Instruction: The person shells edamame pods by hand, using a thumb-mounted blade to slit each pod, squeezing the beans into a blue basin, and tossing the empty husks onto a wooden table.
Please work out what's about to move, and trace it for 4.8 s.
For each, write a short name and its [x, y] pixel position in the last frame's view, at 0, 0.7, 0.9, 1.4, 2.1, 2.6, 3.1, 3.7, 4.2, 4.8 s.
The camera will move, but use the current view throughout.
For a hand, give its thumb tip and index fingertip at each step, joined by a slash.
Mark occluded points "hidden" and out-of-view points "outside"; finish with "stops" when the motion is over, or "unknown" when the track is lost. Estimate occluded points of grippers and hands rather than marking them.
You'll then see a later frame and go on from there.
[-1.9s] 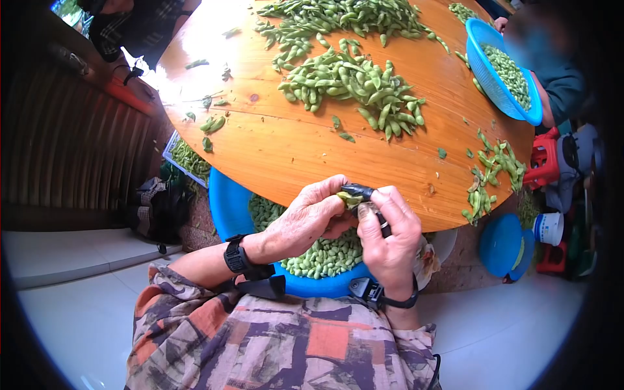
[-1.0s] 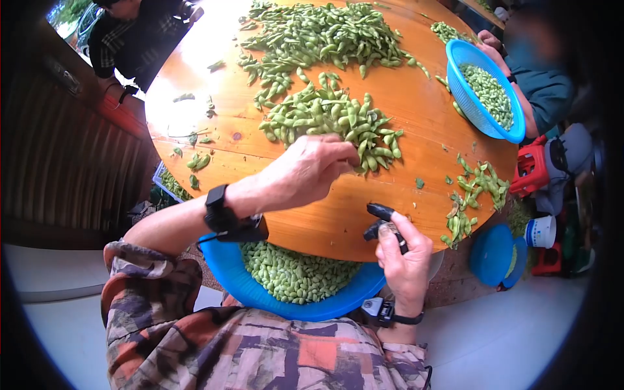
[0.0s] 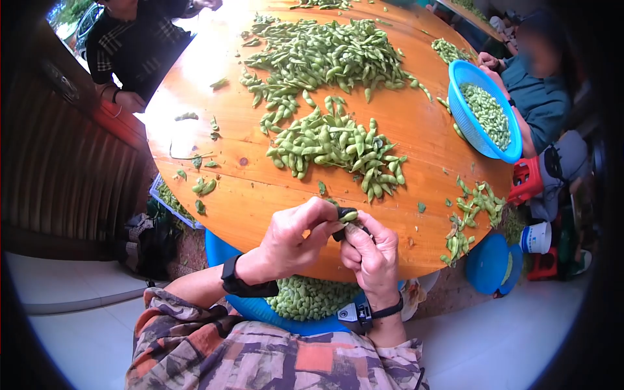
black pod-slitting blade tool: [345, 218] [355, 238] [349, 248] [353, 245] [381, 246] [426, 264] [384, 230] [373, 244] [368, 242] [362, 242]
green edamame pod: [348, 216] [350, 226] [333, 251] [339, 232] [366, 241] hidden hidden hidden hidden hidden
green edamame pod: hidden hidden hidden hidden hidden hidden [372, 233] [370, 252] [359, 244] [350, 243]
left hand: [334, 223]/[332, 219] [345, 228]/[344, 219] [339, 238]/[336, 237] [338, 240]/[336, 231] [353, 258]/[367, 255] [366, 185]/[361, 179] [361, 232]/[361, 234] [356, 250]/[359, 252] [356, 252]/[347, 251] [342, 250]/[336, 249]
right hand: [349, 226]/[341, 212] [349, 236]/[346, 225] [345, 252]/[335, 251] [347, 248]/[342, 239] [374, 256]/[373, 245] [428, 272]/[424, 258] [387, 238]/[381, 223] [383, 253]/[378, 236] [367, 252]/[362, 244] [359, 254]/[362, 245]

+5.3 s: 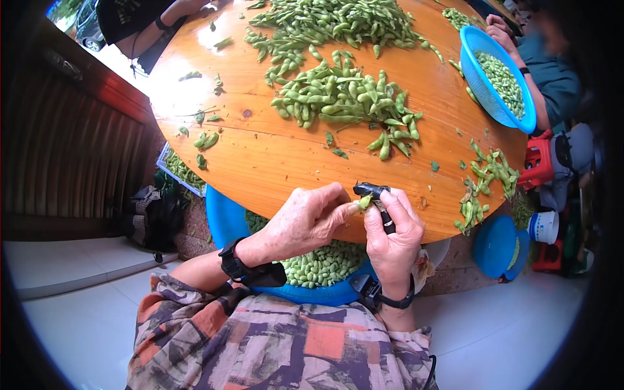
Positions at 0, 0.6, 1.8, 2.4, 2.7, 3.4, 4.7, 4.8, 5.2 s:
black pod-slitting blade tool: [373, 195] [379, 194] [376, 182] [378, 196] [374, 218] [374, 194] [428, 204] [420, 196] [408, 197]
green edamame pod: hidden hidden [372, 174] [374, 197] [356, 214] [365, 189] hidden hidden hidden
left hand: [352, 209]/[341, 212] [358, 205]/[366, 210] [363, 183]/[362, 179] [365, 202]/[369, 183] [367, 203]/[362, 200] [361, 186]/[370, 186] [379, 142]/[390, 137] [375, 140]/[385, 133] [369, 144]/[378, 139]
right hand: [369, 207]/[371, 194] [373, 204]/[369, 189] [377, 185]/[365, 177] [378, 206]/[368, 193] [366, 219]/[363, 208] [372, 201]/[372, 188] [430, 212]/[427, 198] [421, 205]/[417, 191] [409, 204]/[405, 191]

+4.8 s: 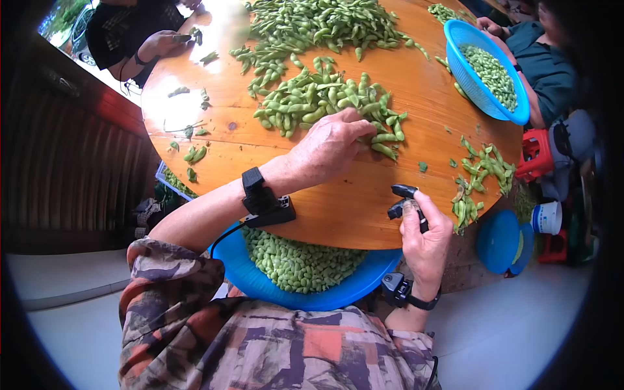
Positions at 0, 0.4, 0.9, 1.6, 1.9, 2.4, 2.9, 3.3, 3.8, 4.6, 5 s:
black pod-slitting blade tool: [406, 199] [393, 200] [379, 182] [359, 205] [350, 207] [430, 268] [435, 235] [422, 237] [413, 232] [407, 201] [382, 191]
green edamame pod: hidden [360, 147] [371, 181] [346, 210] [378, 239] [418, 277] hidden hidden hidden hidden hidden
handful of green edamame pods: [385, 119] [385, 119] [385, 119] [385, 119] [385, 119] [385, 119] [383, 123] [343, 156] [319, 154] [315, 160] [315, 160]
green edamame pod: hidden hidden hidden hidden hidden hidden hidden hidden hidden [390, 162] [363, 183]
left hand: [357, 145]/[367, 137] [352, 149]/[360, 143] [356, 188]/[357, 185] [355, 212]/[348, 216] [346, 215]/[353, 212] [317, 299]/[330, 297] [404, 118]/[391, 84] [355, 184]/[374, 171] [355, 206]/[357, 199] [362, 162]/[371, 155] [376, 189]/[367, 192]
right hand: [407, 208]/[402, 194] [394, 208]/[390, 194] [380, 190]/[373, 175] [358, 219]/[354, 210] [352, 218]/[350, 205] [436, 274]/[433, 264] [437, 244]/[431, 229] [425, 246]/[420, 230] [416, 239]/[413, 224] [405, 209]/[403, 197] [384, 200]/[378, 185]

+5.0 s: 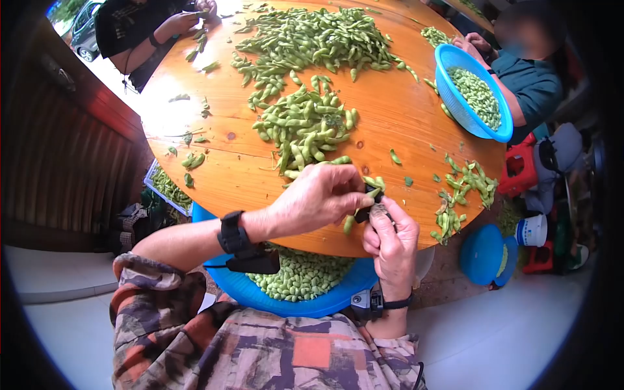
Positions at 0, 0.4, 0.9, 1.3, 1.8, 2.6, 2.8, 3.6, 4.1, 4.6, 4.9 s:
black pod-slitting blade tool: [371, 202] [345, 203] [343, 215] [339, 215] [338, 217] [346, 252] [345, 228] [345, 228] [336, 232] [329, 235] [351, 222]
green edamame pod: [371, 196] [343, 202] [344, 215] [335, 220] [330, 222] hidden hidden hidden hidden hidden hidden
green edamame pod: [375, 182] [375, 182] [375, 182] [375, 182] [375, 182] [346, 237] [346, 242] [336, 231] [327, 242] [317, 239] [334, 233]
left hand: [367, 199]/[358, 202] [337, 207]/[332, 212] [330, 212]/[328, 218] [336, 231]/[327, 226] [326, 217]/[328, 228] [328, 240]/[332, 226] [328, 230]/[337, 221] [333, 235]/[324, 233] [326, 244]/[330, 244] [311, 246]/[331, 235] [322, 256]/[338, 252]
right hand: [374, 209]/[368, 196] [352, 211]/[341, 201] [351, 218]/[341, 207] [345, 222]/[337, 207] [334, 226]/[331, 215] [341, 252]/[337, 242] [347, 245]/[346, 230] [345, 245]/[339, 232] [338, 245]/[335, 235] [335, 246]/[333, 236] [350, 237]/[348, 229]

